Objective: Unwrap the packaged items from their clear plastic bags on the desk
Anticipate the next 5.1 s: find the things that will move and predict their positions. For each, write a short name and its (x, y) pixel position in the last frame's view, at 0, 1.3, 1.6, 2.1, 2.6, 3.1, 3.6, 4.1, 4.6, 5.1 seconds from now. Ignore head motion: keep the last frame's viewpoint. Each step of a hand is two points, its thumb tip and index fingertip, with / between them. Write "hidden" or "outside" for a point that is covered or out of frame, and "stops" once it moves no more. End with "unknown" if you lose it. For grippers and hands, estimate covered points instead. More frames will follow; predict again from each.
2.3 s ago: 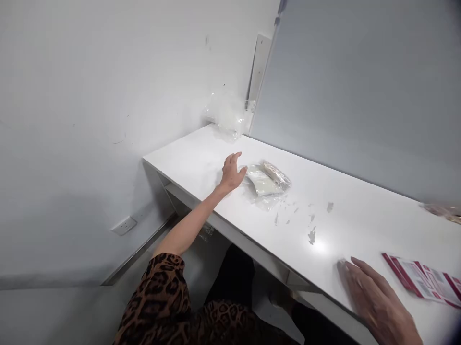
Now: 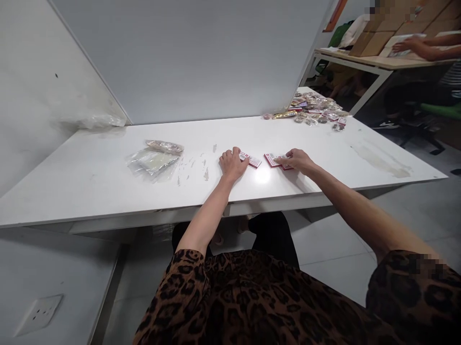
stack of red and white packets: (275, 160) (285, 151) (283, 152) (293, 149) (318, 129) (305, 107) stops
stack of red and white packets: (250, 160) (251, 160) (249, 160) (250, 160) (250, 159) (249, 159) (236, 152) (256, 151) (297, 155) hidden
left hand: (246, 158)/(240, 154) (246, 158)/(240, 153) (246, 157)/(240, 153) (245, 157)/(239, 153) (246, 157)/(240, 153) (247, 156)/(240, 151) (234, 139)/(231, 142) (262, 153)/(254, 141) (259, 157)/(255, 143) (254, 156)/(252, 144)
right hand: (272, 161)/(284, 157) (287, 145)/(288, 151) (279, 154)/(288, 152) (291, 154)/(293, 147) (317, 126)/(323, 123) (271, 136)/(273, 136) (245, 167)/(244, 161) (256, 151)/(257, 150) (295, 151)/(292, 153) (292, 105)/(295, 105)

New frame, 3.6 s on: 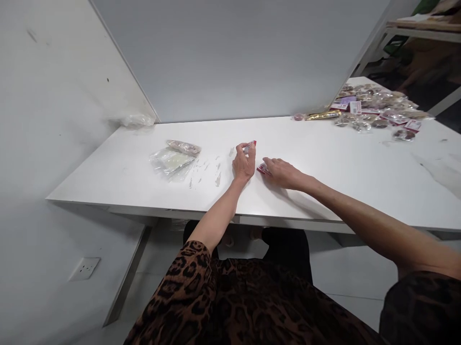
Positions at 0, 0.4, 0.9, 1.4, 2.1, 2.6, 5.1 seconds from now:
stack of red and white packets: (254, 158) (276, 160) (330, 169) hidden hidden hidden hidden
gold foil packets: (183, 148) (183, 148) (183, 148) (183, 148) (183, 148) (190, 152) (241, 156)
clear plastic bag: (183, 148) (183, 148) (183, 148) (183, 148) (183, 148) (190, 152) (256, 158)
left hand: (252, 144)/(250, 146) (283, 163)/(275, 148) (279, 167)/(277, 150) (274, 165)/(273, 150) (252, 157)/(253, 149) (180, 158)/(188, 142) (243, 148)/(244, 146)
right hand: (262, 176)/(261, 168) (276, 160)/(277, 159) (329, 163)/(324, 166) (334, 104)/(339, 104) (250, 156)/(254, 151) (260, 152)/(261, 148) (288, 127)/(290, 133)

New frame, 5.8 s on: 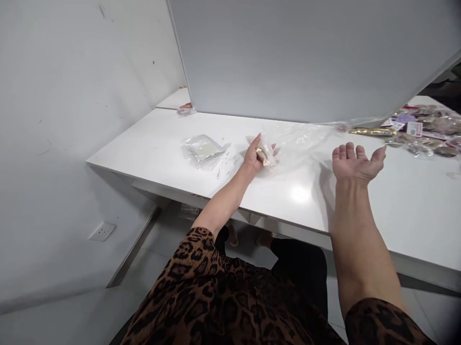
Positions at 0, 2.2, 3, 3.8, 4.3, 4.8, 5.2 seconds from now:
gold foil packets: hidden hidden (274, 144) (293, 163) (296, 163) (298, 158) (301, 153)
clear plastic bag: hidden hidden (277, 136) (272, 154) (269, 154) (274, 149) (281, 157)
right hand: (377, 147)/(365, 147) (312, 140)/(314, 145) (283, 159)/(277, 168) (287, 148)/(286, 151) (293, 146)/(294, 148) unknown

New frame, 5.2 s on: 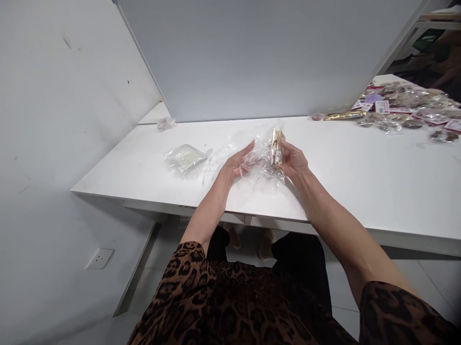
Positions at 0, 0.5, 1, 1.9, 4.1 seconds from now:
gold foil packets: (277, 149) (256, 160) (261, 157) (270, 174) (278, 161)
clear plastic bag: (259, 156) (242, 148) (244, 139) (263, 153) (242, 165)
left hand: (254, 143)/(257, 148) (255, 135)/(252, 129) (245, 113)/(242, 116) (260, 121)/(258, 121) (240, 165)/(239, 169)
right hand: (277, 137)/(278, 139) (274, 134)/(271, 145) (270, 135)/(267, 144) (282, 133)/(287, 136) (273, 164)/(286, 147)

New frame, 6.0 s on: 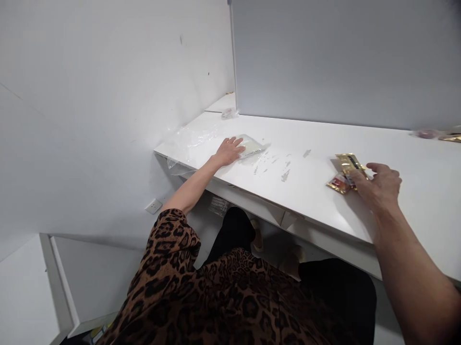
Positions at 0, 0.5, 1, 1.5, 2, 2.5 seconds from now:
silver foil packets: (249, 146) (284, 136) (268, 153) (267, 161) (267, 163) (285, 157)
clear plastic bag: (250, 148) (290, 153) (285, 150) (277, 163) (277, 181) (274, 175)
left hand: (236, 155)/(245, 150) (281, 132)/(279, 138) (256, 140)/(253, 141) (257, 157)/(255, 142) (253, 157)/(249, 156) (272, 144)/(274, 146)
right hand: (351, 172)/(364, 166) (348, 161)/(346, 157) (306, 151)/(309, 146) (308, 173)/(301, 171) (290, 177)/(286, 184) (306, 150)/(303, 157)

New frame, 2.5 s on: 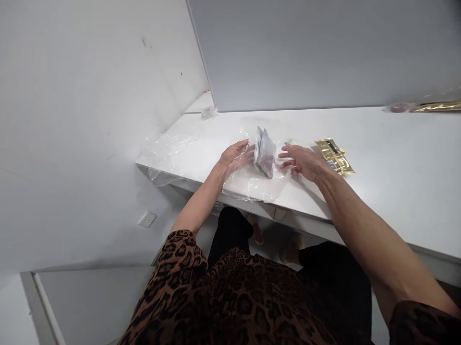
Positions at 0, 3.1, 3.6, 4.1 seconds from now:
silver foil packets: (264, 152) (298, 168) stops
clear plastic bag: (256, 172) (176, 144) stops
left hand: (249, 141)/(251, 143) (207, 133)/(204, 124) (218, 114)/(207, 103) (217, 118)/(213, 115)

